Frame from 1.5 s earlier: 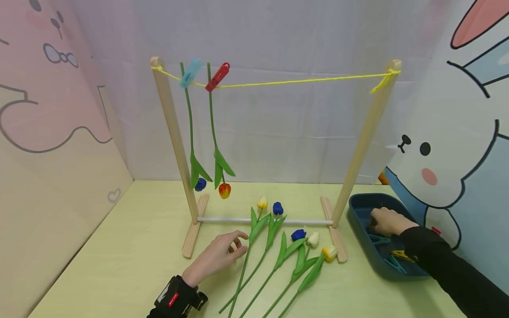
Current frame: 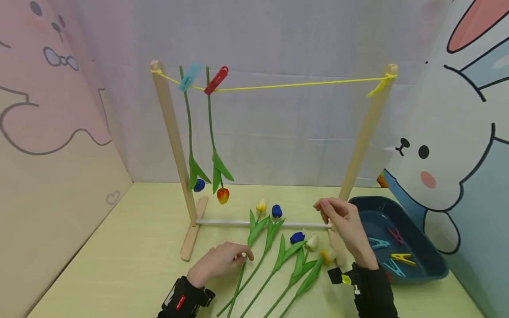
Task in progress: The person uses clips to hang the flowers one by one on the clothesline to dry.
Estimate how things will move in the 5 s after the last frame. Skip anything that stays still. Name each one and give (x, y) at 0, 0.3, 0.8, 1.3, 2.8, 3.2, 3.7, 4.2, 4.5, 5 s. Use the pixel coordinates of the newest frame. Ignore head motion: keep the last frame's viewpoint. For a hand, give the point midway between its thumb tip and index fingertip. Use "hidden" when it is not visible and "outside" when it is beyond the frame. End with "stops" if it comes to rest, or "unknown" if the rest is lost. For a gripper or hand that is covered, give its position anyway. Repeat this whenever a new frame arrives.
yellow clothes peg: (345, 216) (333, 216) (333, 206) (338, 205) (340, 200) (339, 199) (335, 199) (322, 182) (311, 165) (295, 135)
pale yellow tulip: (248, 249) (248, 249) (248, 249) (249, 249) (243, 219) (243, 214) (241, 191) (240, 162) (240, 158) (240, 149)
left hand: (247, 262) (247, 265) (238, 266) (241, 265) (243, 227) (245, 217) (245, 192) (245, 167) (244, 160) (244, 151)
right hand: (319, 205) (324, 201) (329, 197) (335, 195) (340, 191) (339, 192) (337, 192) (324, 176) (315, 160) (302, 136)

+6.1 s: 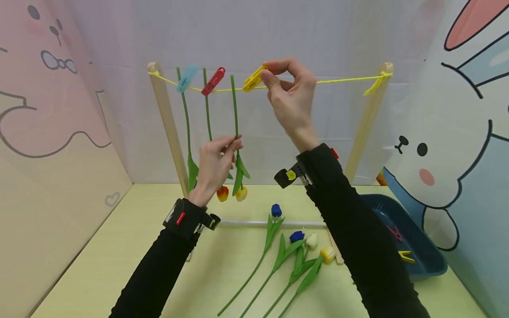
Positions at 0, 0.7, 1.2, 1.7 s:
yellow clothes peg: (254, 79) (242, 83) stops
right hand: (260, 71) (248, 71) (243, 72) (245, 75)

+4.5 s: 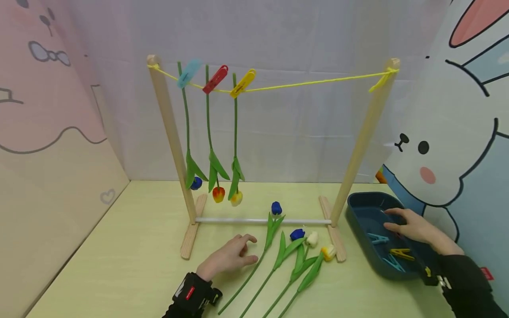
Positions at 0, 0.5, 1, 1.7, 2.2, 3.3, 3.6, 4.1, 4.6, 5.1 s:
light blue clothes peg: (378, 238) (378, 238) (378, 238) (378, 238) (378, 240) (380, 231) (386, 231) (386, 238) (384, 237) hidden
right hand: (384, 219) (385, 232) (383, 239) (384, 245) (387, 247) (389, 240) (392, 240) (392, 248) (390, 243) (391, 232)

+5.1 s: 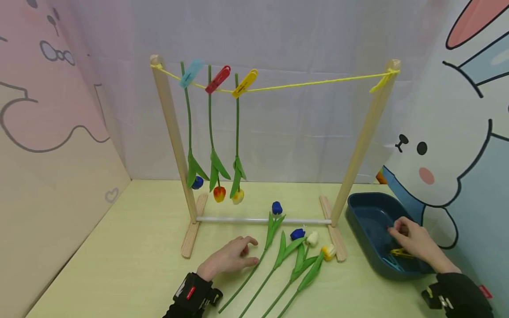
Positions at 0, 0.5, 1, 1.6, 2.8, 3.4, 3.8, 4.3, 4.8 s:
light blue clothes peg: hidden hidden hidden (406, 212) (350, 205) (343, 205) (341, 207) (346, 205) (349, 204)
blue tulip: (264, 253) (264, 253) (264, 253) (264, 253) (264, 253) (262, 252) (258, 252) (254, 249) (253, 240)
left hand: (258, 255) (258, 255) (258, 255) (257, 256) (260, 257) (254, 267) (251, 266) (249, 257) (246, 246)
right hand: (391, 231) (392, 223) (390, 221) (391, 210) (352, 198) (344, 201) (342, 203) (348, 201) (351, 201)

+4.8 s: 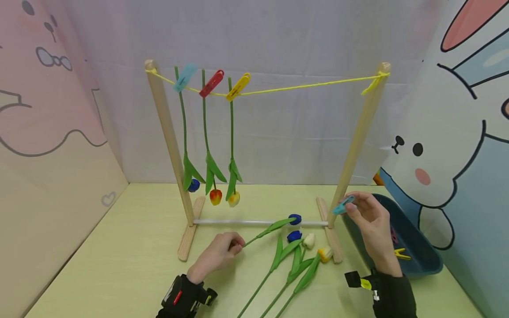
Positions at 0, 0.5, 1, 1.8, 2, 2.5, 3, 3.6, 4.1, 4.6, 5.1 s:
light blue clothes peg: (344, 206) (345, 206) (346, 206) (349, 206) (349, 206) (350, 206) (351, 206) (345, 192) (339, 170) (329, 138) (308, 109)
blue tulip: (249, 242) (247, 231) (251, 221) (253, 213) (245, 221) (237, 220) (229, 217) (232, 206) (245, 192) (257, 177) (263, 162)
left hand: (242, 248) (240, 240) (241, 228) (234, 217) (231, 214) (217, 212) (217, 207) (233, 203) (248, 193) (259, 178) (264, 163)
right hand: (345, 202) (346, 202) (348, 202) (352, 201) (351, 201) (352, 200) (353, 200) (349, 190) (342, 168) (328, 136) (310, 102)

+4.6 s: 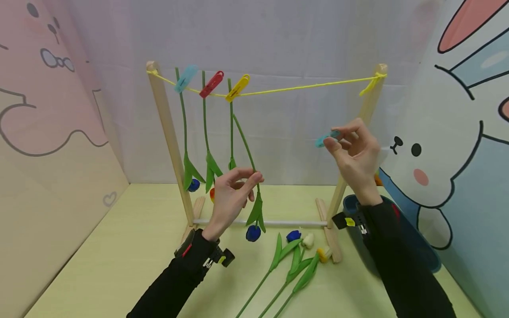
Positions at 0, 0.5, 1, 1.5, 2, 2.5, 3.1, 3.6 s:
light blue clothes peg: (327, 139) (307, 110) (290, 89) (275, 81) (267, 81) (263, 87) stops
blue tulip: (256, 177) (262, 162) (265, 152) (265, 143) stops
left hand: (259, 178) (263, 163) (267, 152) (270, 142) (269, 137) (269, 136) (268, 137) (268, 178)
right hand: (327, 136) (308, 103) (289, 83) (272, 71) (265, 70) (261, 76) (262, 77) (294, 115)

